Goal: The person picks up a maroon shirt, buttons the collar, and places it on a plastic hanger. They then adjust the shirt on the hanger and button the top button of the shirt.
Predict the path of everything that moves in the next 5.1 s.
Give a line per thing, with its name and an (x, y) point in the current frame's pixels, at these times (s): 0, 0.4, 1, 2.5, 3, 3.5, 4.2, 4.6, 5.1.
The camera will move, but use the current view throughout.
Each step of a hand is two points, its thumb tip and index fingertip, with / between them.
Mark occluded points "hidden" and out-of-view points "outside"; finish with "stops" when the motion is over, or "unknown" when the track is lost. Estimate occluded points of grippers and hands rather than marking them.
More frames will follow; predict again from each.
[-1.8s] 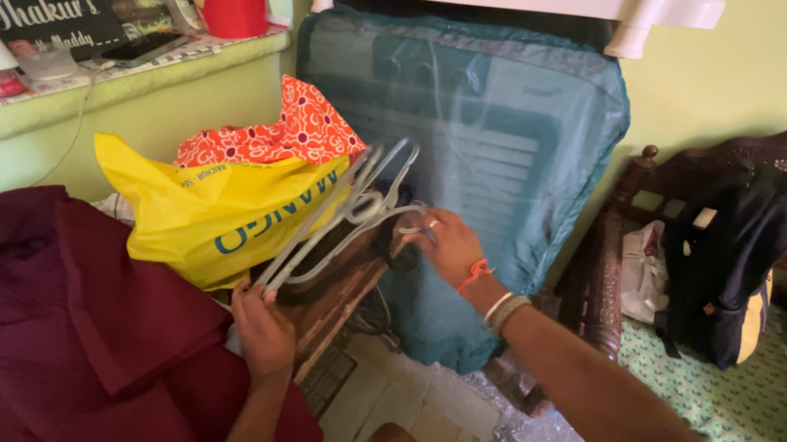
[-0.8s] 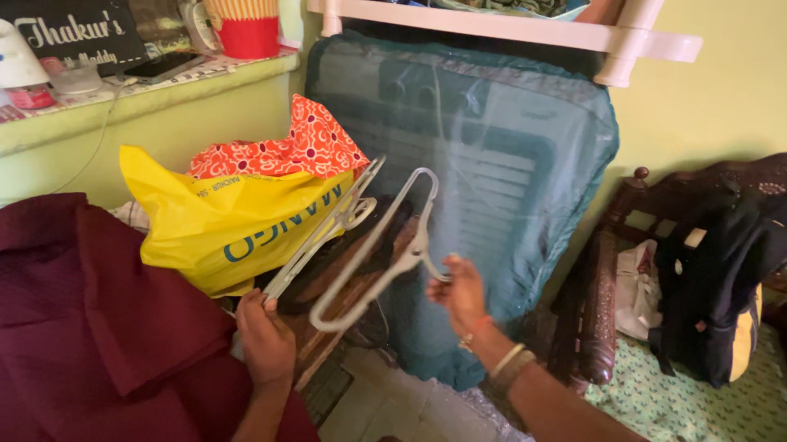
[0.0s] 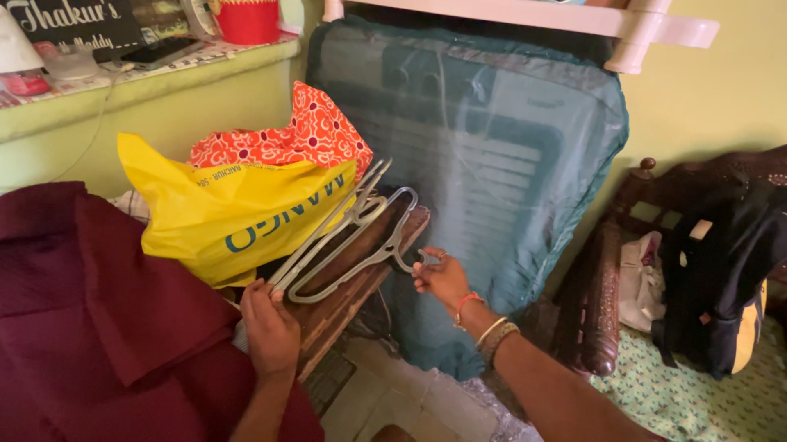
grey plastic hanger: (363, 249) (360, 253) (357, 251) (355, 266) stops
grey plastic hanger: (332, 223) (336, 224) (338, 230) (346, 243) (351, 246) (358, 218) (331, 246) (333, 255) (301, 277)
grey plastic hanger: (338, 227) (342, 228) (344, 233) (351, 253) stops
left hand: (277, 290)/(271, 289) (280, 290)/(275, 288) (280, 292)/(275, 288) (305, 297)/(299, 293) (307, 295)/(299, 293) (323, 298)/(303, 285) (334, 315)/(330, 305) (320, 329)/(304, 329) (281, 345)/(273, 342)
right hand: (416, 266)/(425, 252) (418, 264)/(426, 250) (406, 265)/(413, 256) (395, 273)/(398, 249) (395, 266)/(396, 255) (411, 245)/(416, 233) (380, 276)/(384, 264) (392, 310)/(397, 295) (374, 305)/(385, 264)

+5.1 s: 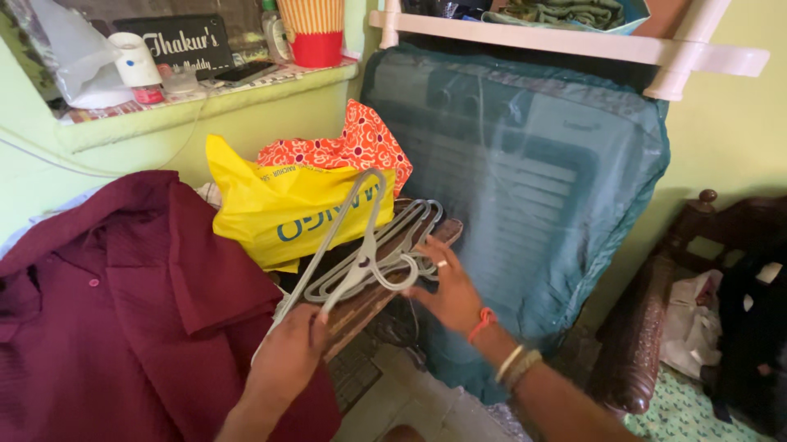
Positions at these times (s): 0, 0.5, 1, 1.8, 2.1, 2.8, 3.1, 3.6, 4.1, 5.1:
grey plastic hanger: (342, 260) (341, 252) (352, 242) (390, 249) (393, 246) (389, 244) (398, 244) stops
grey plastic hanger: (385, 249) (387, 245) (480, 281) (491, 301) (459, 309) (443, 304) (442, 317) (428, 278) (411, 271) (326, 327)
left hand: (322, 318)/(315, 316) (319, 323)/(309, 316) (333, 298)/(324, 295) (373, 281)/(368, 280) (372, 283)/(372, 278) (370, 285)/(364, 282) (376, 285)/(371, 280) (361, 272)/(348, 257) (360, 308)/(341, 289) (230, 345)/(239, 337)
right hand: (406, 292)/(418, 256) (430, 269)/(430, 264) (539, 333)/(544, 325) (548, 371)/(553, 361) (519, 376)/(523, 365) (503, 365)/(506, 355) (502, 376)/(507, 366) (488, 337)/(493, 327) (456, 309)/(460, 300) (397, 312)/(409, 298)

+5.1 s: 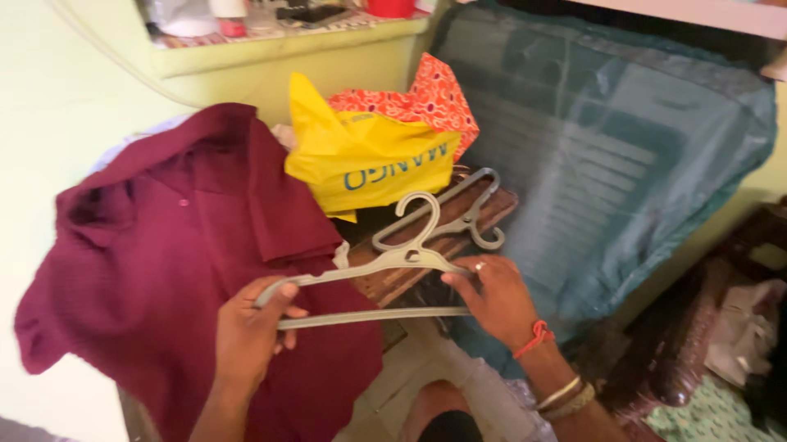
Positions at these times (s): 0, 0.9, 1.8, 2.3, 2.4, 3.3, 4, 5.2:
grey plastic hanger: (381, 282) (292, 305) (252, 258) (249, 261) (250, 260) (280, 271) (270, 316) (214, 403)
maroon shirt: (197, 270) (197, 270) (197, 270) (208, 290) (204, 289) (218, 321) (232, 337) (177, 435)
left hand: (290, 288)/(297, 283) (224, 305)/(205, 296) (169, 292)/(182, 288) (68, 223)/(54, 227) (49, 209)/(26, 204) (83, 235)/(116, 196) (134, 294)/(103, 241) (63, 356)/(88, 345)
right hand: (448, 278)/(460, 267) (351, 339)/(341, 334) (295, 287)/(294, 276) (303, 294)/(298, 274) (302, 293)/(297, 274) (346, 322)/(347, 298) (331, 346)/(327, 322) (253, 425)/(248, 404)

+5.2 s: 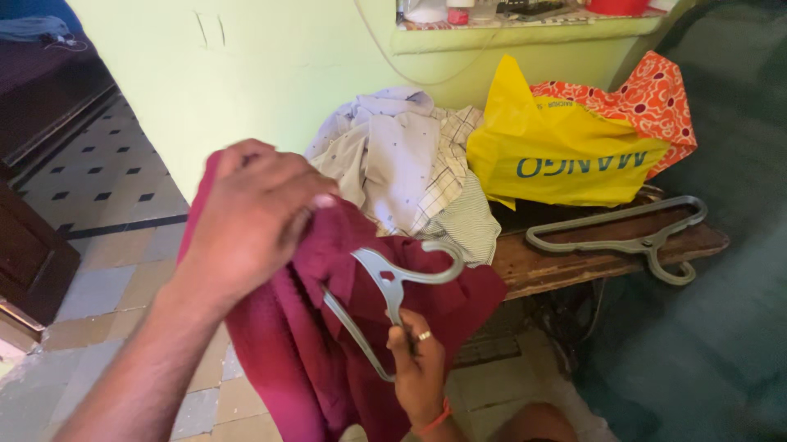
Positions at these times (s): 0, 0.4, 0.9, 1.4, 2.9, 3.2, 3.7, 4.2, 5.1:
grey plastic hanger: (369, 297) (370, 296) (342, 277) (294, 272) (308, 279) (306, 295) (306, 304) (326, 316) (372, 338)
maroon shirt: (332, 313) (329, 309) (307, 326) (294, 327) (298, 355) (309, 364) (321, 376) (329, 389) (350, 403)
left hand: (319, 197)/(334, 196) (337, 259)/(340, 223) (290, 250)/(307, 226) (229, 259)/(241, 239) (255, 289)/(265, 261) (266, 308)/(274, 285) (258, 319)/(278, 299) (303, 324)/(298, 314) (356, 344)/(352, 330)
right hand: (392, 328)/(389, 312) (394, 319)/(395, 304) (382, 308)/(381, 290) (413, 298)/(387, 299) (415, 294)/(422, 285) (442, 272)/(441, 260) (438, 276)/(440, 263) (409, 310)/(413, 295) (387, 346)/(396, 315)

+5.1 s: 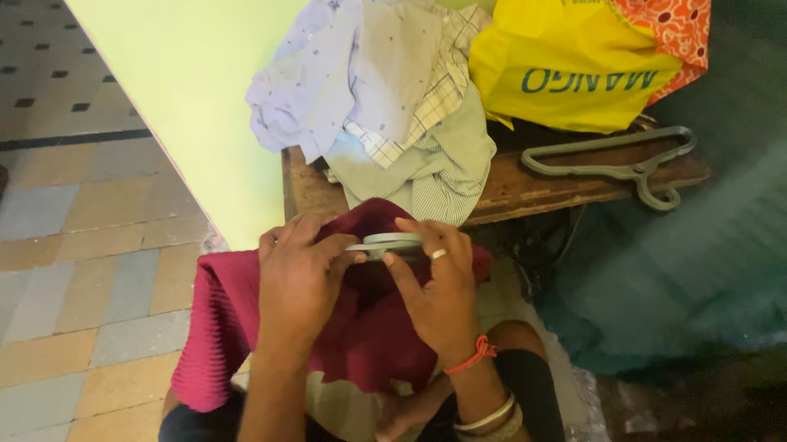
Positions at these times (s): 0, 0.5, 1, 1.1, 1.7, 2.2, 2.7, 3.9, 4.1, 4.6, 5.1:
grey plastic hanger: (375, 249) (383, 244) (388, 252) (386, 258) (370, 257) (375, 264) (378, 264) (389, 277) (383, 275) (385, 268) (383, 265)
maroon shirt: (350, 313) (372, 302) (376, 302) (376, 302) (364, 310) (370, 317) (370, 317) (360, 315) (365, 312) (359, 313) (371, 308)
left hand: (356, 255)/(352, 241) (321, 254)/(325, 227) (345, 271)/(331, 240) (353, 270)/(339, 234) (326, 265)/(322, 237) (332, 267)/(327, 247) (335, 268)/(332, 247) (343, 275)/(342, 253) (340, 276)/(335, 253) (329, 279)/(335, 248) (323, 255)/(310, 248)
right hand: (392, 258)/(404, 226) (392, 242)/(398, 234) (399, 253)/(404, 243) (395, 258)/(399, 249) (415, 258)/(417, 238) (437, 245)/(438, 232) (441, 246)/(432, 237) (426, 269)/(392, 253) (427, 244)/(395, 223) (406, 282)/(398, 243) (409, 273)/(412, 257)

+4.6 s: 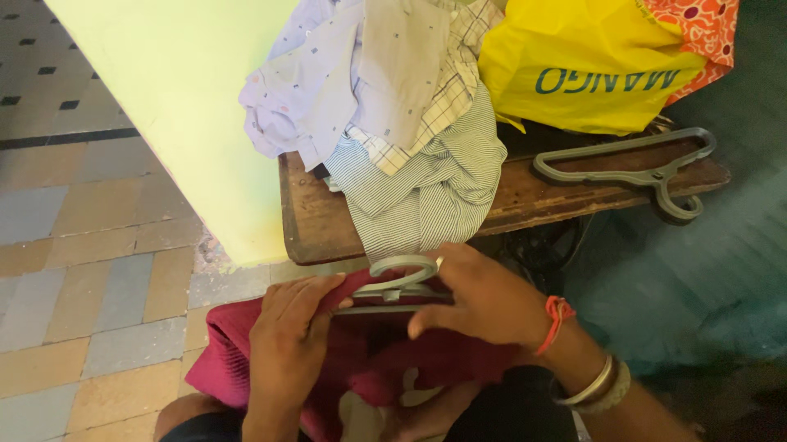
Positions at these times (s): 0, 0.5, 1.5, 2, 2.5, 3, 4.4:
grey plastic hanger: (391, 295) (389, 293) (373, 285) (370, 307) (370, 315) (351, 289) (325, 268)
maroon shirt: (363, 346) (377, 343) (369, 343) (373, 345) (376, 345) (370, 344) (341, 337)
left hand: (329, 306)/(335, 273) (323, 284)/(308, 277) (353, 301)/(340, 288) (342, 321)/(351, 298) (334, 326)/(350, 299) (335, 291)/(317, 278) (308, 276)/(296, 260)
right hand: (415, 311)/(405, 267) (418, 300)/(420, 283) (441, 270)/(441, 244) (464, 269)/(456, 247) (437, 265)/(429, 254) (462, 256)/(463, 241) (403, 299)/(417, 277)

